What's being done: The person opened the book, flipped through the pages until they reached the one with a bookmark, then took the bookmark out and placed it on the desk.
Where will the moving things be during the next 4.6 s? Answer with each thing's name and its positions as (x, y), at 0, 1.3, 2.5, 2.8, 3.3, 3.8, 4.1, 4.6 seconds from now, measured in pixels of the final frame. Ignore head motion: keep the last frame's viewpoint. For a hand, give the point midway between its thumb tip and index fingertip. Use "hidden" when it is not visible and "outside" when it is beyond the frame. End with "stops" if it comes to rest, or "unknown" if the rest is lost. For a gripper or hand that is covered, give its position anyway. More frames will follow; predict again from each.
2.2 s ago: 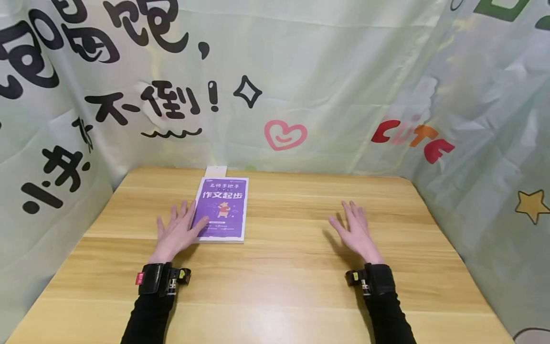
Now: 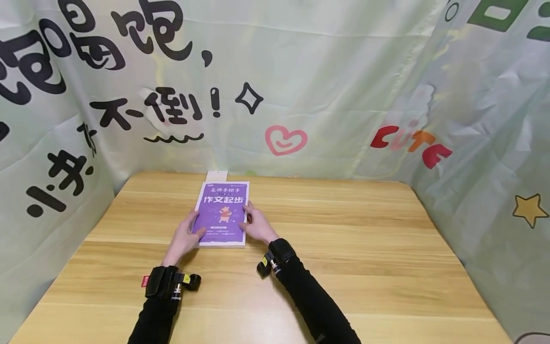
purple paperback book: (223, 214) (256, 228) (287, 245) (292, 249) stops
left hand: (204, 221) (243, 239) (275, 261) (280, 266) (281, 266) (281, 271) (282, 279) (281, 277)
right hand: (245, 215) (277, 234) (308, 252) (313, 257) (314, 258) (309, 261) (301, 274) (302, 280)

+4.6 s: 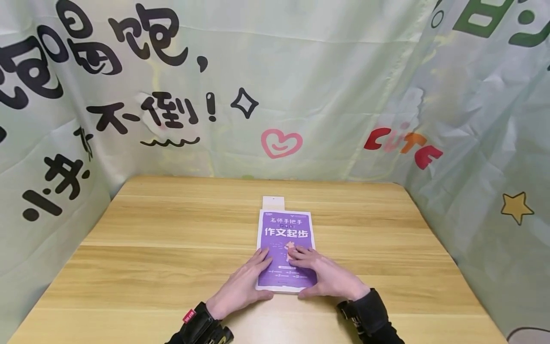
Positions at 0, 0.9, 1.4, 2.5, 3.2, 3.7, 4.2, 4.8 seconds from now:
purple paperback book: (287, 250) (287, 251) (287, 250) (288, 251) (286, 250) (285, 250) (280, 248) (269, 246)
right hand: (298, 280) (301, 285) (302, 284) (303, 258) (299, 237) (279, 236) (267, 244) (263, 259)

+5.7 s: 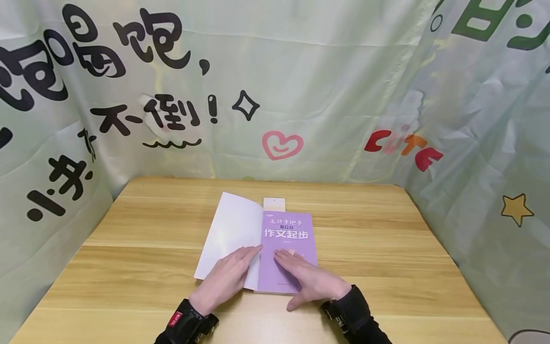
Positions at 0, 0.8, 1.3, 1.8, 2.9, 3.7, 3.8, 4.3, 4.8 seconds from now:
left hand: (260, 257) (269, 273) (273, 283) unknown

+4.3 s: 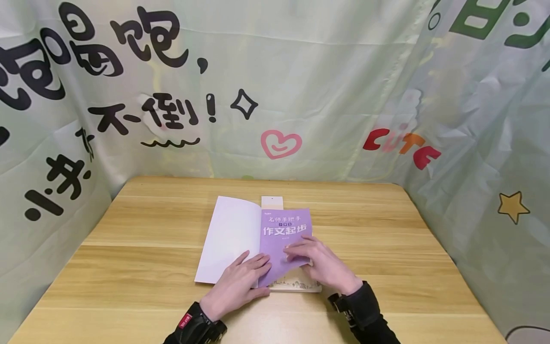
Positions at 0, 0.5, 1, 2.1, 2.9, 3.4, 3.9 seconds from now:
left hand: (275, 280) (275, 279) (276, 273) (276, 261) (258, 242) (242, 231) (229, 228)
right hand: (300, 261) (298, 255) (297, 247) (288, 222) (274, 222) (266, 228) (263, 239)

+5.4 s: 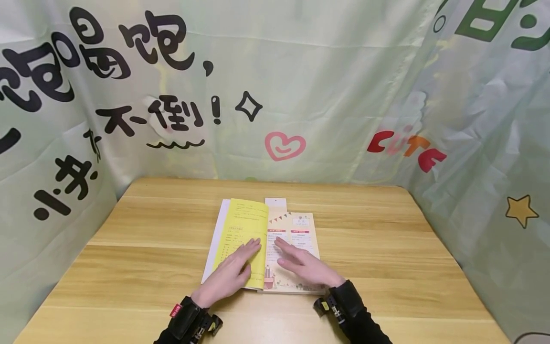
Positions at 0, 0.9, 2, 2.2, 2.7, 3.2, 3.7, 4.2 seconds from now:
left hand: (259, 257) (268, 270) unknown
right hand: (281, 251) (290, 261) (295, 278) stops

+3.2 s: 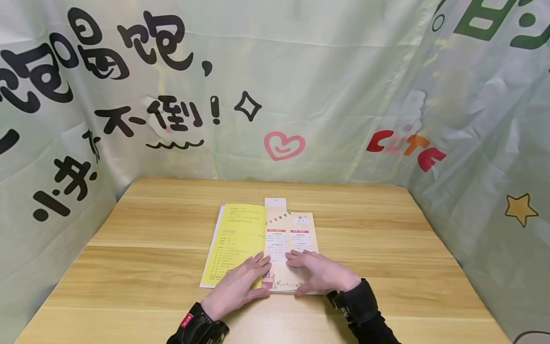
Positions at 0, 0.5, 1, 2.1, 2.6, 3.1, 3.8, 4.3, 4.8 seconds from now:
right hand: (295, 281) (296, 280) (296, 278) (293, 253) (293, 241) (289, 234) (280, 235) (272, 239) (266, 245)

